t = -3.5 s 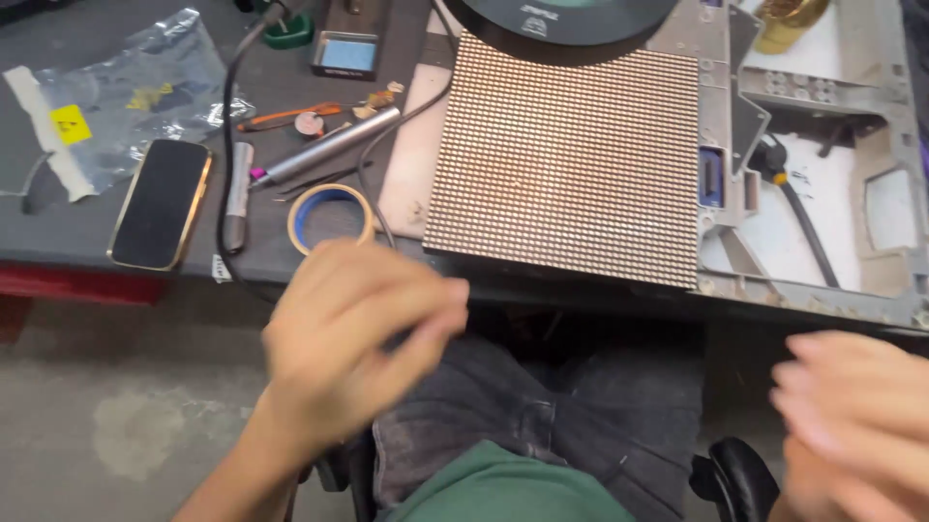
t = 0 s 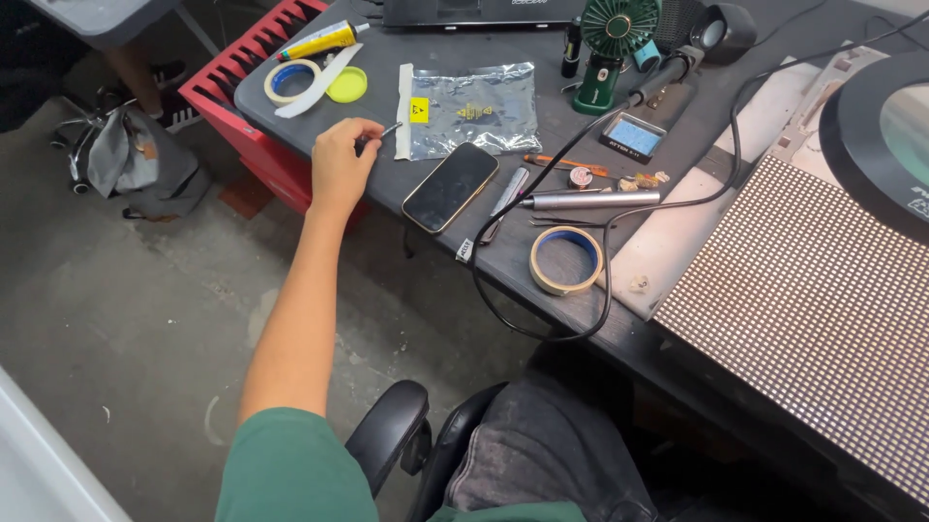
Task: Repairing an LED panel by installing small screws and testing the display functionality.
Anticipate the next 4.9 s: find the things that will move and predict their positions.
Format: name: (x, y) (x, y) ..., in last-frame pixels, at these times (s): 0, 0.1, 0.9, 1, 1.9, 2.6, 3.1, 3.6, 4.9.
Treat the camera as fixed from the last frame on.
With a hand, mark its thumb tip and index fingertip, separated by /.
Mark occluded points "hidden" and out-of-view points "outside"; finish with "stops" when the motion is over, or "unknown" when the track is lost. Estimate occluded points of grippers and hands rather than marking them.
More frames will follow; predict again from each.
black LED component tape strip: (386, 132) (381, 135) (649, 415) (677, 421) (677, 421) (682, 411) (666, 406) (653, 408) (648, 408)
left hand: (379, 142)/(383, 132) (375, 140)/(380, 131) (628, 453)/(647, 453) (614, 427)/(634, 423) (635, 409)/(649, 398) (628, 397)/(651, 370) (626, 402)/(635, 343) (617, 402)/(628, 336) (612, 403)/(628, 348)

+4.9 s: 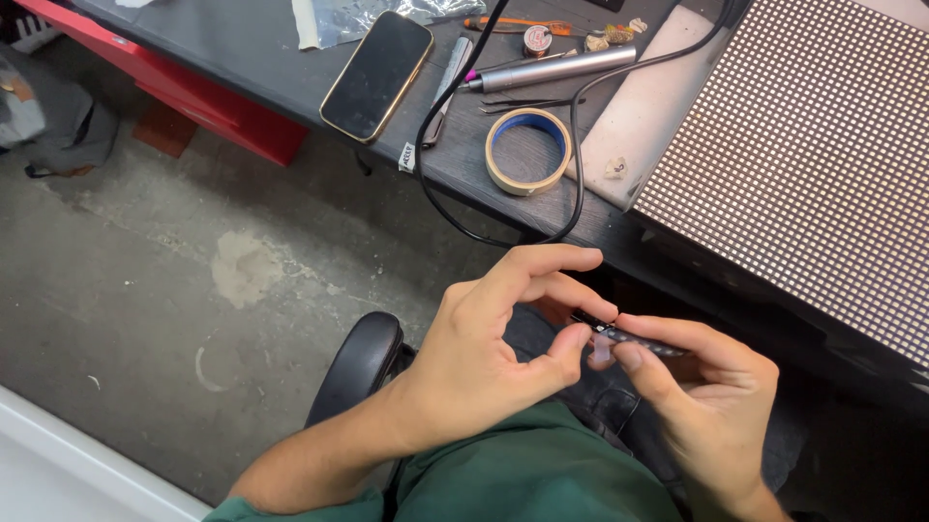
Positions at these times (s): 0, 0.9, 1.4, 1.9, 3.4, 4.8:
black LED component tape strip: (627, 336) (643, 343) (608, 340) (339, 77) outside (431, 98)
left hand: (582, 330)/(597, 260) (615, 348)/(627, 333) (576, 328)/(592, 314) (289, 91)/(308, 79) (233, 29)/(225, 21) (374, 119)/(372, 126)
right hand: (619, 349)/(621, 320) (630, 342)/(627, 321) (610, 354)/(612, 328) (575, 395)/(565, 341) (672, 398)/(647, 374) unknown

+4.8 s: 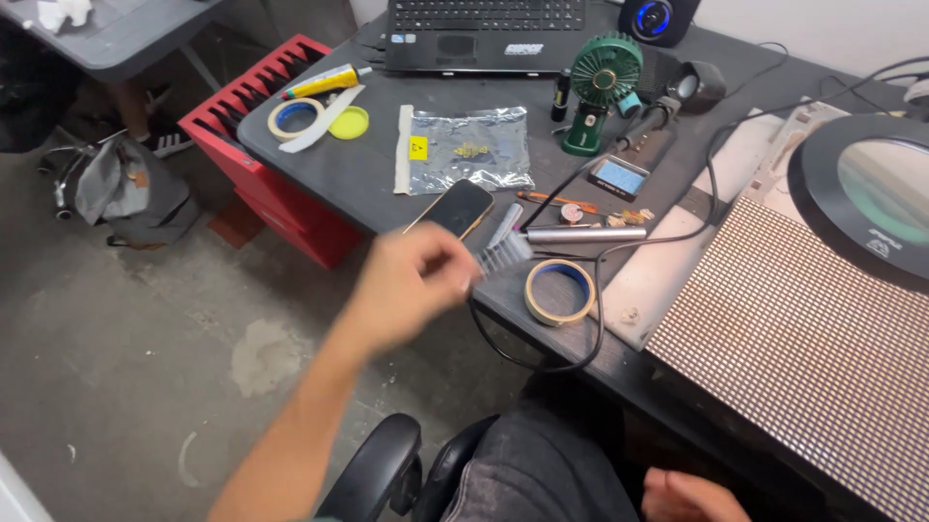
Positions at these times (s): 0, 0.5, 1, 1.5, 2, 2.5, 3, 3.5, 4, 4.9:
black LED component tape strip: (502, 258) (629, 494) (624, 500) (633, 498) (632, 496) (628, 494) (614, 486) (607, 484) stops
left hand: (465, 266)/(463, 271) (600, 477)/(600, 479) (619, 484)/(624, 479) (619, 491)/(628, 486) (616, 483)/(625, 482) (610, 481)/(623, 484) (609, 482)/(602, 455) (608, 485)/(599, 447) (600, 479)/(603, 446) (598, 477)/(606, 450)

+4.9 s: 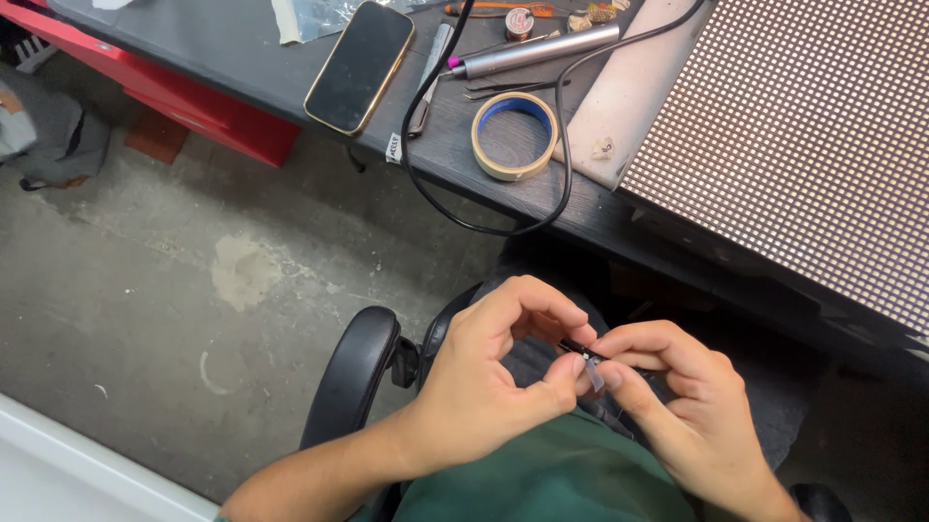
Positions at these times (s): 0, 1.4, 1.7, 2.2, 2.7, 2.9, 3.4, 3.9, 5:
black LED component tape strip: (588, 354) (589, 355) (601, 351) (602, 352) (602, 355) (599, 355) (589, 358) (588, 356) (624, 366)
left hand: (573, 359)/(579, 327) (575, 359)/(576, 342) (584, 349)/(592, 339) (594, 366)/(582, 357) (590, 357)/(579, 360) (581, 355)/(575, 359) (580, 365)/(572, 357) (579, 364)/(568, 353) (589, 385)/(583, 356)

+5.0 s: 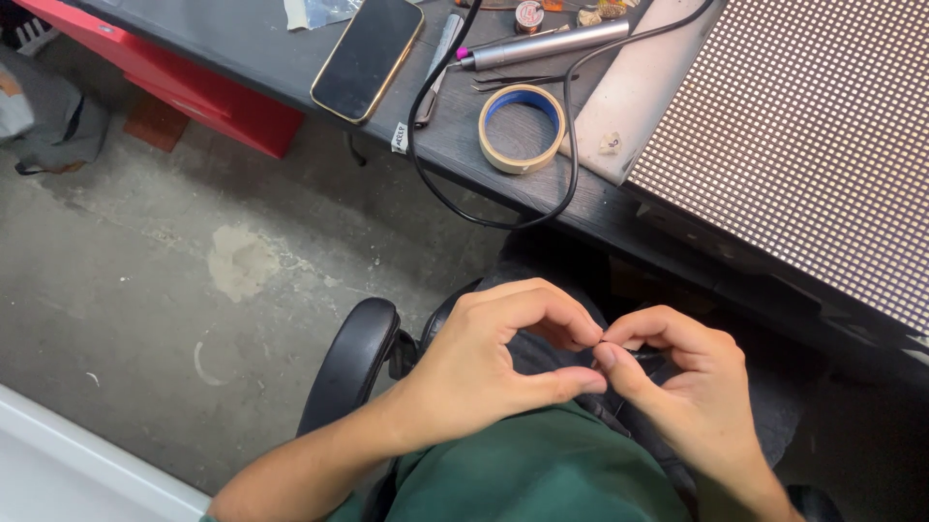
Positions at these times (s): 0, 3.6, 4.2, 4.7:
black LED component tape strip: (633, 355) hidden hidden outside
left hand: (599, 372)/(593, 343) outside outside (832, 340)/(812, 328)
right hand: (598, 349)/(603, 348) outside outside/(912, 365) outside

